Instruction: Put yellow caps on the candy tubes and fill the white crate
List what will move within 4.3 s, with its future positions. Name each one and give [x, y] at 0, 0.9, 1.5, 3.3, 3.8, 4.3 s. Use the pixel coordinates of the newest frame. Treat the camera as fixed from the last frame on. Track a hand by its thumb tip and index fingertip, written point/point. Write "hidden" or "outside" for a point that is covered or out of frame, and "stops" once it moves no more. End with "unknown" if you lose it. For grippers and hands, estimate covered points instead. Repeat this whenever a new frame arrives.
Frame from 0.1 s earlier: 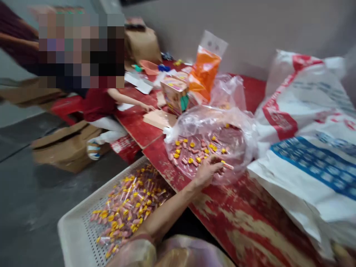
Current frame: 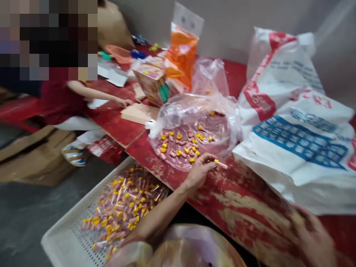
yellow cap with pink candy: [220, 163] [237, 196] [223, 186] hidden hidden hidden
clear plastic tube: hidden [244, 203] [227, 191] hidden hidden hidden
yellow cap with pink candy: hidden hidden hidden hidden [207, 145] [226, 184]
left hand: [217, 162]/[215, 159] [228, 196]/[235, 189] [222, 186]/[225, 182] [212, 117]/[217, 114] [206, 144]/[205, 143] [225, 182]/[221, 179]

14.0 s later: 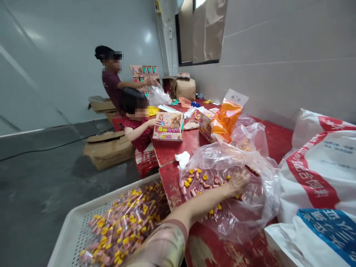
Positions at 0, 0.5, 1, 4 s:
yellow cap with pink candy: hidden [240, 220] outside hidden
left hand: [245, 183]/[249, 182] [239, 220]/[236, 213] outside [291, 246]/[308, 248]

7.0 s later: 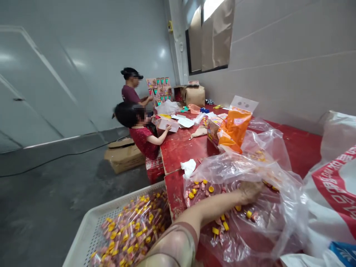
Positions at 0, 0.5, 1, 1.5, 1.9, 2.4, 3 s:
yellow cap with pink candy: hidden [249, 225] outside outside outside outside outside

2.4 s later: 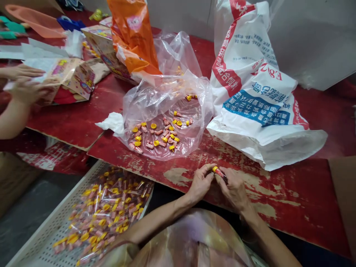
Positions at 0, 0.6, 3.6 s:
yellow cap with pink candy: [216, 171] [224, 173] hidden
left hand: [215, 174]/[220, 167] [207, 168]/[212, 162] [199, 153]/[199, 150]
right hand: [220, 175]/[217, 170] [228, 176]/[229, 180] [234, 173]/[231, 169]

